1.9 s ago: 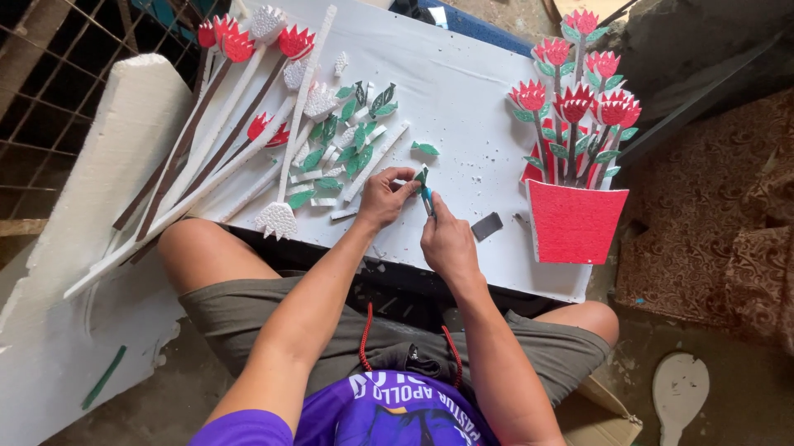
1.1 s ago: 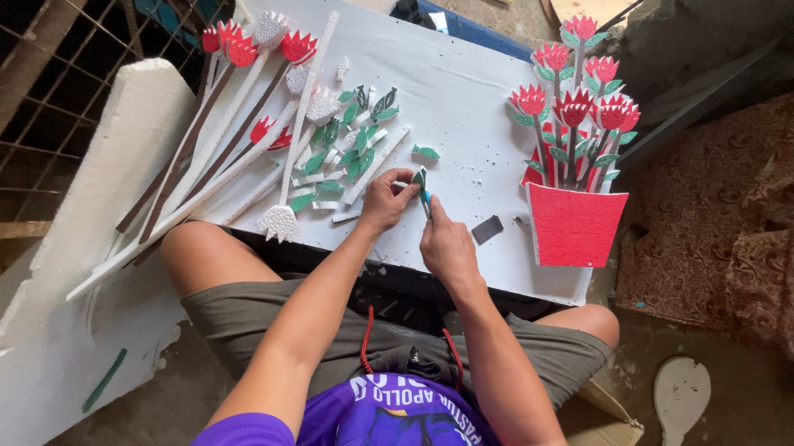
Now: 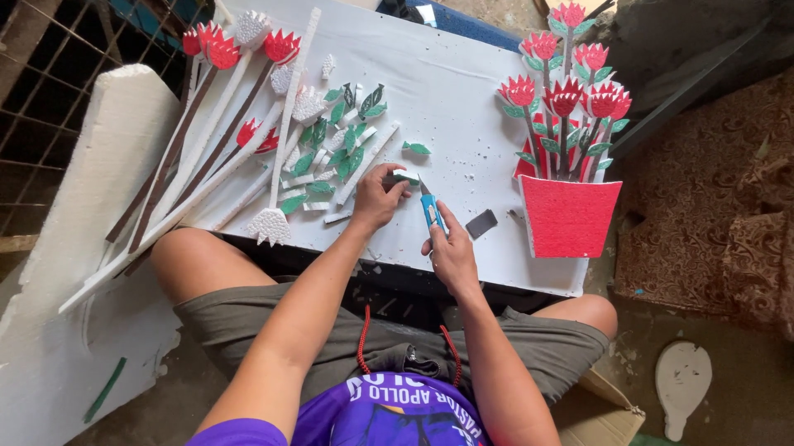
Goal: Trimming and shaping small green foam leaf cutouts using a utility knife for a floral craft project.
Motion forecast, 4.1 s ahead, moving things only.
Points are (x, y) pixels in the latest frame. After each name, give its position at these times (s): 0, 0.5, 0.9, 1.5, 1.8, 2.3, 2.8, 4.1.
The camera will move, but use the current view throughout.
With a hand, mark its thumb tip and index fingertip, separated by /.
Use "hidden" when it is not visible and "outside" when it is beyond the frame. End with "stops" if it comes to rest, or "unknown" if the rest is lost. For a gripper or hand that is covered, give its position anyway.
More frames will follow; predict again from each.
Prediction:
blue utility knife: (431, 211) (428, 208) (427, 206) (437, 203) (451, 197) (464, 185) (435, 217) (423, 202)
right hand: (435, 227)/(438, 204) (433, 224)/(435, 200) (431, 221)/(431, 196) (441, 221)/(444, 194) (439, 217)/(443, 206) (447, 200)/(455, 191) (434, 240)/(442, 208) (424, 230)/(429, 196)

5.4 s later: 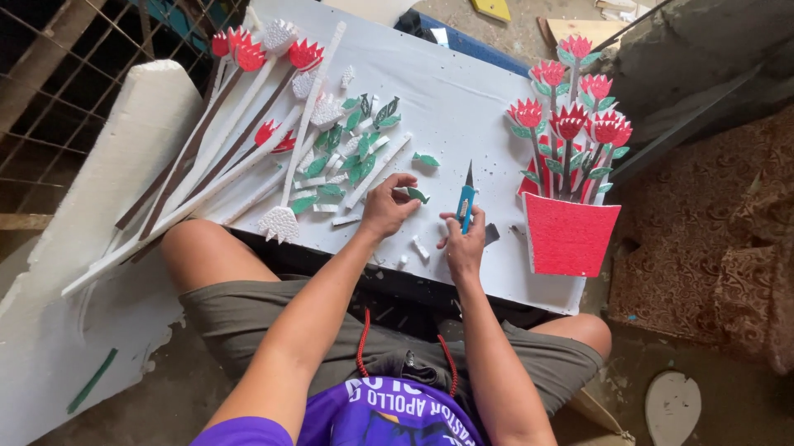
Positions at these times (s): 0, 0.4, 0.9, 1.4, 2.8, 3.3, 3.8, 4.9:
blue utility knife: (465, 204) (452, 195) (456, 206) (455, 210) (479, 239) (687, 430) outside (457, 256)
green foam leaf: (417, 195) (423, 196) (421, 187) (423, 170) stops
short white foam strip: (378, 170) (378, 170) (378, 170) (378, 170) (421, 187) (620, 404) hidden hidden
left hand: (419, 203)/(416, 180) (421, 205)/(419, 176) (417, 193)/(417, 182) (423, 176)/(419, 156) (400, 233)/(404, 223) (413, 267)/(400, 224) (400, 279)/(408, 219) (397, 174)/(394, 166)
right hand: (450, 221)/(462, 205) (430, 204)/(447, 197) (437, 214)/(452, 207) (437, 221)/(449, 210) (459, 246)/(470, 238) (671, 385)/(710, 404) (630, 397)/(657, 405) (435, 274)/(448, 273)

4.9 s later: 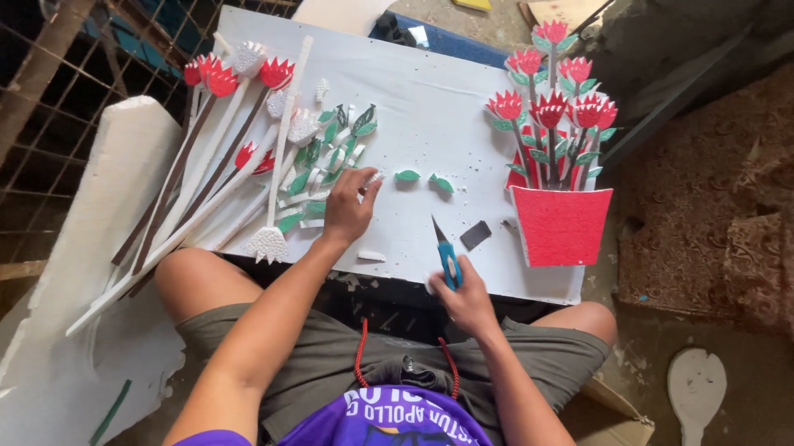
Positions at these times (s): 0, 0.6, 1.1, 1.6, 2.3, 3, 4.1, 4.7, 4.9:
blue utility knife: (448, 260) (504, 227) (448, 238) stops
green foam leaf: hidden hidden hidden (317, 340) hidden hidden (382, 300) (349, 294) (355, 307)
red foam flowerpot with flowers: (561, 195) (561, 195) (561, 195) (561, 195) (561, 195) (582, 181) (610, 165) (543, 200) (547, 198)
left hand: (379, 184)/(376, 176) (394, 234)/(391, 225) (320, 171)/(328, 162) (337, 381)/(343, 341) (366, 297)/(353, 296) (419, 281)/(415, 282) (400, 306)/(398, 301) (355, 279)/(350, 285) (367, 284)/(368, 285)
right hand: (428, 280)/(441, 277) (492, 239)/(505, 220) (494, 241)/(497, 227) (483, 369)/(488, 345) (528, 331)/(537, 312) (632, 231)/(625, 235) (664, 222)/(632, 206) (581, 252)/(587, 252) (605, 244)/(592, 251)

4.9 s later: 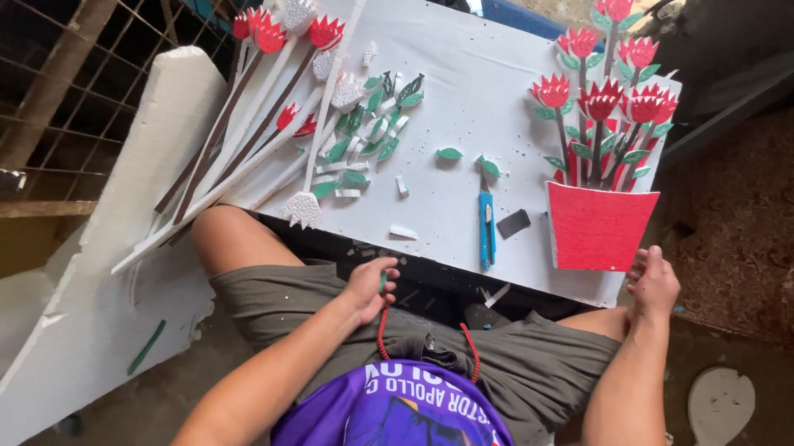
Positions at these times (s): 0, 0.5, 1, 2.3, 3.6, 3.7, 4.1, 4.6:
blue utility knife: (486, 224) (486, 224) (486, 224) (486, 224) (486, 224) (486, 224) (485, 207) (505, 243)
green foam leaf: (383, 281) (409, 281) (406, 272) hidden hidden hidden hidden hidden
wooden-handled pointed tool: hidden hidden hidden hidden (450, 113) (440, 104) (455, 119) (490, 152)
left hand: (398, 260)/(398, 261) (411, 267)/(396, 260) (412, 256)/(402, 249) (429, 266)/(428, 273) (441, 154)/(435, 149) (441, 143)/(436, 140) (454, 150)/(447, 154) (467, 174)/(462, 176)
right hand: (656, 247)/(639, 252) (679, 249)/(627, 245) (714, 244)/(644, 242) (646, 247)/(648, 245) (638, 249)/(631, 250) (667, 248)/(671, 242) (477, 225)/(486, 185) (494, 171)/(485, 141)

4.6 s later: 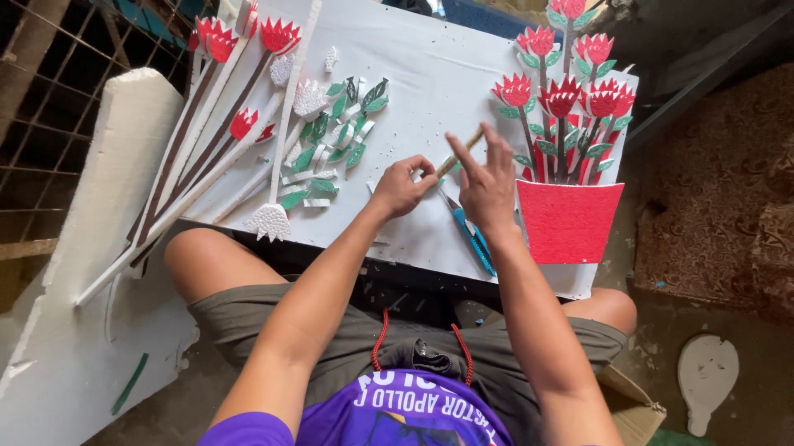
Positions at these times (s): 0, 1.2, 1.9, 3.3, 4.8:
green foam leaf: hidden (418, 162) (423, 175) (361, 146) (418, 186)
wooden-handled pointed tool: (457, 154) (446, 165) (444, 166) (404, 214) hidden
left hand: (437, 177)/(432, 179) (413, 159)/(415, 150) (417, 175)/(422, 166) (355, 145)/(360, 127) (413, 183)/(419, 168)
right hand: (462, 171)/(450, 144) (439, 176)/(430, 173) (439, 183)/(432, 175) (396, 228)/(393, 226) (431, 192)/(428, 185)

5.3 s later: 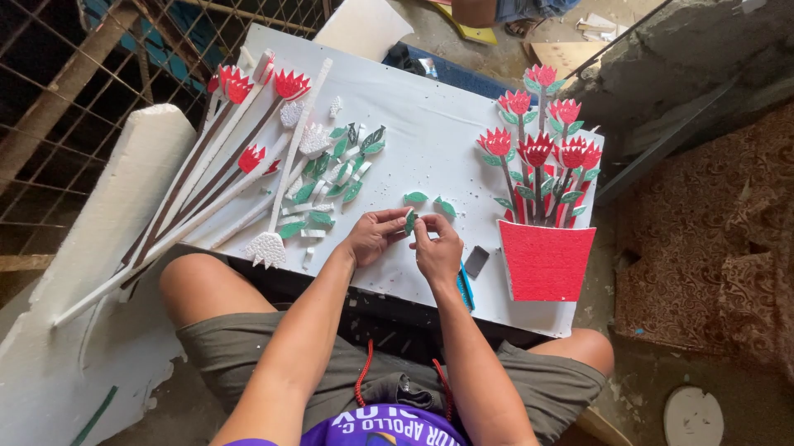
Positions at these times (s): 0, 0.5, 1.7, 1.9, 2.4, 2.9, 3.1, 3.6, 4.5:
right hand: (419, 221)/(416, 220) (416, 220)/(414, 220) (412, 223)/(412, 229) (412, 224)/(413, 229) (411, 226)/(411, 231) (411, 230)/(411, 235) (413, 230)/(412, 235) (416, 230)/(414, 233) (415, 220)/(413, 222)

